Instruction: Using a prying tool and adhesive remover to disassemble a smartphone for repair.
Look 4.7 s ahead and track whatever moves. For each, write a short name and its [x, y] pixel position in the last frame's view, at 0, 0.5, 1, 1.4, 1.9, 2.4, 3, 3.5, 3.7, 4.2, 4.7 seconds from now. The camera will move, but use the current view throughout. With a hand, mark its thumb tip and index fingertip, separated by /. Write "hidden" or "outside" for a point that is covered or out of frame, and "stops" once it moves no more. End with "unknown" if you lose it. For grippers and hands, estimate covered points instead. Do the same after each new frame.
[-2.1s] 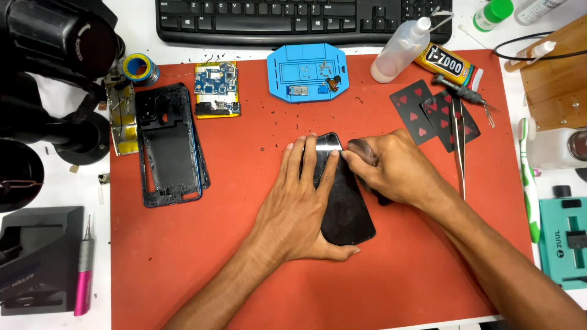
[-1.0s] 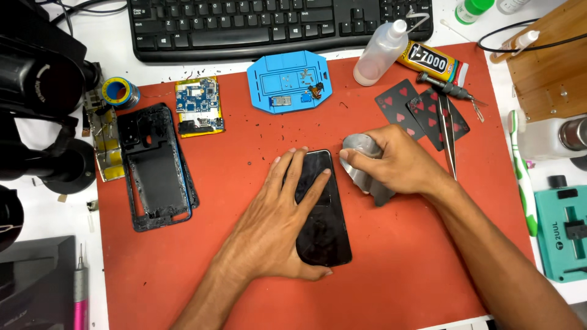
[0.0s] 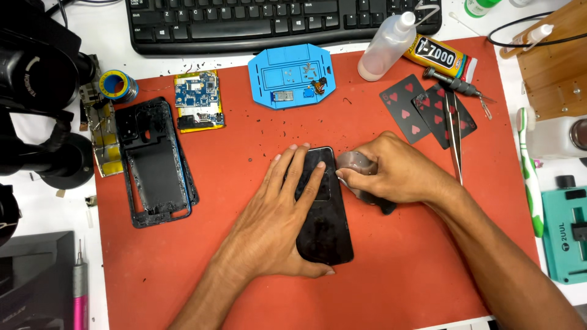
flat metal prying tool: [363, 179] [359, 171] [357, 166] [354, 171] [353, 167] [355, 174] [361, 173] [357, 169] [356, 168] [352, 167] [359, 164]
right hand: [341, 173]/[365, 188] [339, 156]/[372, 172] [335, 145]/[362, 164] [335, 154]/[361, 173] [332, 144]/[358, 169] [332, 158]/[356, 179] [343, 156]/[348, 168] [339, 153]/[363, 167] [339, 153]/[362, 167] [336, 148]/[343, 161] [343, 143]/[354, 164]

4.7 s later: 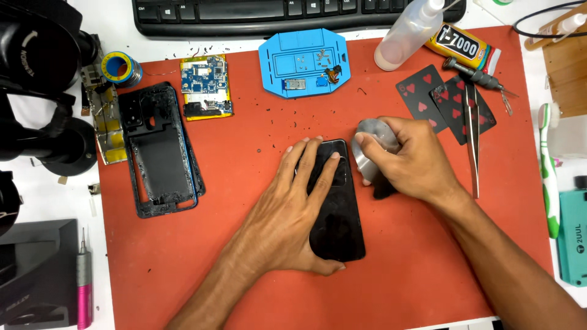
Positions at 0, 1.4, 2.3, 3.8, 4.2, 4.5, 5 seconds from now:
flat metal prying tool: [374, 158] [380, 163] [372, 163] [382, 167] stops
left hand: [341, 270]/[336, 156] [344, 264]/[346, 159] [343, 267]/[343, 161] [352, 266]/[345, 163] [362, 218]/[344, 167] [339, 163]/[346, 151] [428, 45]/[429, 16]
right hand: [359, 135]/[369, 158] [363, 144]/[395, 162] [356, 141]/[364, 157] [379, 127]/[380, 143] [408, 95]/[413, 120] [444, 53]/[427, 72] [398, 59]/[440, 12]

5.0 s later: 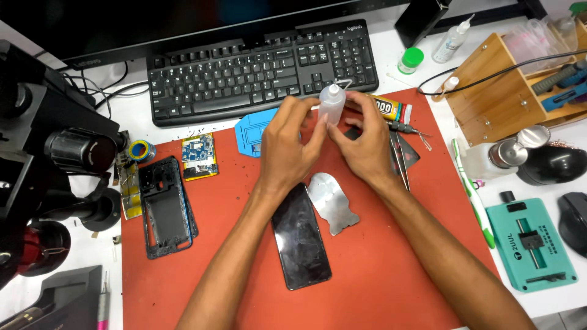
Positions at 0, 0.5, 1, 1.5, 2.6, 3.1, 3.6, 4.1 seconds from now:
translucent plastic squeeze bottle: [330, 106] [335, 114] [343, 147] [357, 161] stops
left hand: [326, 118]/[320, 103] [331, 96]/[335, 91] [330, 125]/[336, 123] [294, 189]/[305, 170] [299, 193]/[316, 168] stops
right hand: [324, 124]/[344, 94] [319, 131]/[336, 102] [334, 166]/[343, 129] [352, 179]/[334, 153] [350, 170]/[334, 158] [347, 168]/[332, 160] stops

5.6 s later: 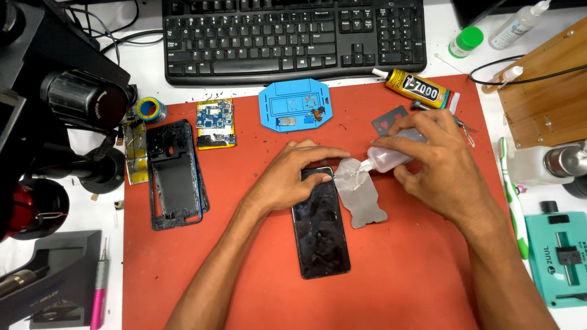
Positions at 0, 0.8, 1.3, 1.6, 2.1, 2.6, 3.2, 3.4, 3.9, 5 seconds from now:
translucent plastic squeeze bottle: [393, 152] [394, 152] [393, 152] [389, 154] [374, 163] [366, 179] [359, 184] [357, 185] [354, 187] [379, 127]
left hand: [327, 178]/[348, 156] [328, 178]/[349, 156] [328, 178]/[350, 157] [327, 176]/[349, 156] [323, 157]/[326, 143] [354, 191]/[351, 172] [330, 167]/[335, 165] [323, 157]/[329, 157] [327, 158]/[336, 161] [371, 147]/[369, 114]
right hand: [394, 154]/[374, 141] [395, 155]/[374, 143] [396, 155]/[378, 139] [390, 162]/[376, 137] [362, 180]/[363, 142] [354, 194]/[353, 156] [348, 205]/[354, 159] [347, 206]/[353, 158] [346, 213]/[351, 163] [371, 142]/[395, 104]

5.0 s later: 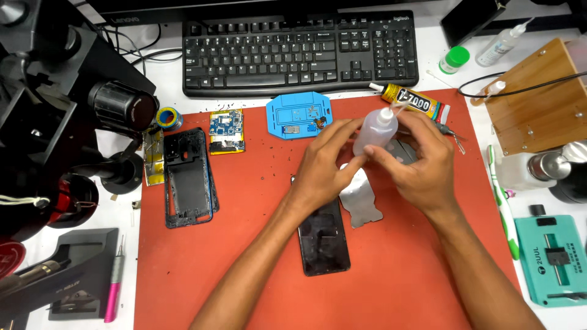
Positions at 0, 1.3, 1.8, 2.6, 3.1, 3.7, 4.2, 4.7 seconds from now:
black smartphone screen assembly: [322, 225] [322, 225] [332, 224] stops
flat metal prying tool: [359, 196] [366, 196] [361, 193] [348, 181] [351, 183] [351, 182] [350, 186] [349, 189]
translucent plastic squeeze bottle: [375, 133] [384, 97] stops
left hand: [368, 151]/[366, 122] [341, 193]/[329, 163] [350, 292]/[329, 174] [347, 276]/[331, 182] stops
right hand: [368, 146]/[389, 113] [360, 198]/[363, 183] [349, 179]/[369, 195] [344, 173]/[370, 190] [342, 179]/[359, 196] [340, 173]/[364, 190] [342, 180]/[360, 191] [341, 181]/[354, 200]

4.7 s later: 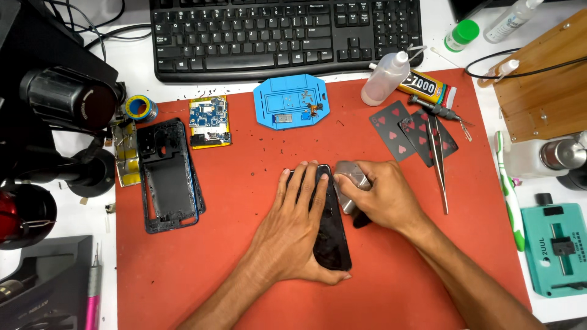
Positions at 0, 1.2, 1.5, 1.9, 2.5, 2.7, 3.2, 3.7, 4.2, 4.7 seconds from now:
flat metal prying tool: [351, 192] [352, 193] [353, 202] [355, 210] [354, 199] [351, 193] [354, 193] [354, 191] [352, 188] [353, 194]
right hand: [338, 175]/[353, 196] [337, 182]/[357, 191] [337, 191]/[356, 205] [341, 201]/[364, 209] [339, 185]/[361, 197] [337, 178]/[357, 191] [337, 180]/[363, 188] [335, 172]/[354, 191] [332, 168]/[353, 188] [337, 184]/[357, 193]

